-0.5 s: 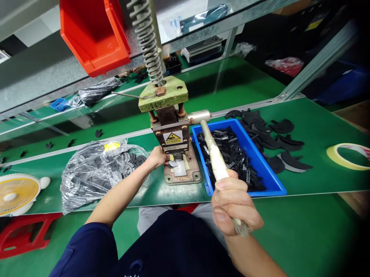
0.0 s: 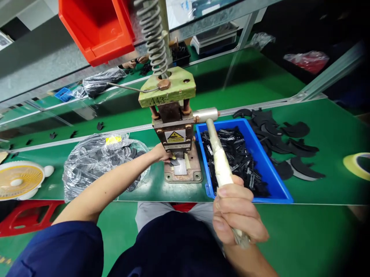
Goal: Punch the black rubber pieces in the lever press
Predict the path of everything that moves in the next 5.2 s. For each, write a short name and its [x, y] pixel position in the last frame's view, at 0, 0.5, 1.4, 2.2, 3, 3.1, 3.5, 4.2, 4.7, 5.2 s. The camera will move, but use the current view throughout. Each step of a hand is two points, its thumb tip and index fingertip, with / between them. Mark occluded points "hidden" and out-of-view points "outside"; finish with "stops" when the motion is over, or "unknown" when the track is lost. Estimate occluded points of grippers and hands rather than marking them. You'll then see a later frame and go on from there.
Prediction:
tape-wrapped press lever: hidden [222, 173] [268, 148] stops
black crescent rubber piece: [171, 161] [168, 160] [155, 182] [150, 201] [158, 194] [158, 198] [156, 206] [148, 204] [147, 191] [151, 176]
left hand: [174, 158]/[176, 154] [174, 159]/[169, 155] [160, 182]/[166, 179] [154, 199]/[162, 197] [159, 192]/[168, 188] [160, 197]/[168, 194] [159, 197]/[164, 198] [149, 217]/[162, 215] [153, 192]/[159, 179] [155, 180]/[155, 174]

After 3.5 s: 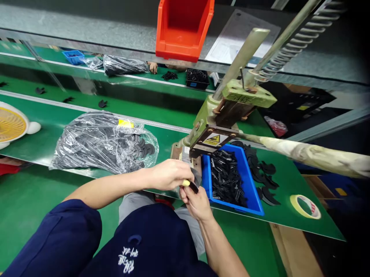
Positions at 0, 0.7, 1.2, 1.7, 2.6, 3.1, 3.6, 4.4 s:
black crescent rubber piece: [192, 185] [196, 179] [196, 169] [185, 161] [135, 115] [123, 104] stops
left hand: [188, 181]/[189, 183] [192, 190]/[197, 193] [192, 174]/[189, 167] [180, 168]/[177, 163] unknown
right hand: [184, 184]/[181, 191] [193, 192]/[193, 201] [194, 178]/[184, 183] [189, 164]/[187, 163] unknown

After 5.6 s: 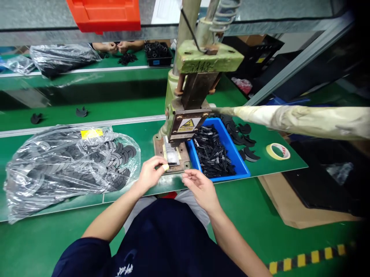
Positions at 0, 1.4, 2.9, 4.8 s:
tape-wrapped press lever: [295, 120] [224, 154] [221, 153] [217, 152]
small black strip: [160, 165] [167, 149] [171, 150] hidden
black crescent rubber piece: hidden hidden [141, 159] [162, 151]
left hand: [167, 165]/[168, 166] [162, 153]/[170, 152] [137, 162]/[140, 159] [165, 152]/[162, 148]
right hand: [184, 180]/[183, 174] [251, 201]/[234, 191] [231, 191]/[229, 191] [230, 190]/[229, 190]

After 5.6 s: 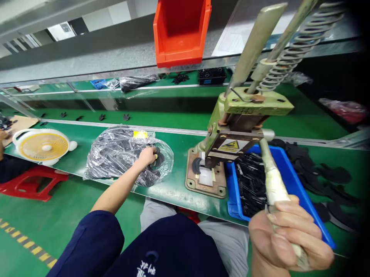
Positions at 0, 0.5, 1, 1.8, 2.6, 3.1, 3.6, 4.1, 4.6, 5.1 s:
tape-wrapped press lever: [276, 189] [277, 188] [277, 190] [276, 189] hidden hidden [276, 186] outside outside outside
black crescent rubber piece: [197, 165] [197, 165] [197, 165] [197, 165] [197, 168] [197, 168] [197, 167] [195, 171] [195, 180] [199, 199]
black crescent rubber piece: [157, 152] [154, 156] [166, 152] [198, 160] [199, 164] [199, 164] [199, 163] [197, 164] [193, 176] [198, 197]
left hand: [155, 156]/[156, 154] [146, 159]/[151, 158] [168, 157]/[166, 153] [200, 167]/[196, 158] [199, 166]/[202, 161] unknown

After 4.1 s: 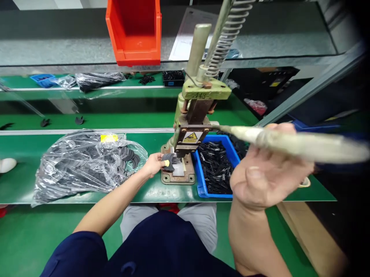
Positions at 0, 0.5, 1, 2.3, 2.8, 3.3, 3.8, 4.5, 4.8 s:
black crescent rubber piece: [168, 166] [167, 174] [170, 191] hidden [110, 120] stops
black crescent rubber piece: [168, 159] [164, 170] [166, 189] hidden [110, 119] stops
small black strip: hidden hidden hidden hidden hidden [223, 170] [190, 185] [174, 182] [173, 182]
left hand: [173, 163]/[167, 159] [167, 175]/[170, 171] [169, 191]/[175, 193] unknown
right hand: [253, 167]/[299, 142] [171, 175]/[171, 181] [169, 192]/[170, 196] unknown

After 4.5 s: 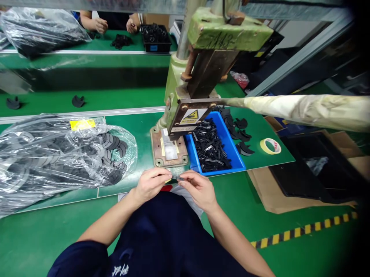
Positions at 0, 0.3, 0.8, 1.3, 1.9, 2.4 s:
tape-wrapped press lever: [298, 109] [298, 109] [298, 109] [327, 111] [225, 146] [225, 145]
small black strip: [177, 178] [176, 178] [168, 140] [171, 140] [168, 141] [171, 142]
left hand: [166, 179]/[174, 178] [166, 179]/[174, 178] [158, 146]/[162, 146] [160, 146]/[166, 143] [160, 148]/[166, 146] [126, 152]/[119, 149]
right hand: [179, 182]/[179, 178] [180, 179]/[178, 176] [202, 171]/[198, 169] outside/[362, 104] [232, 185]/[229, 189] [232, 184]/[231, 188]

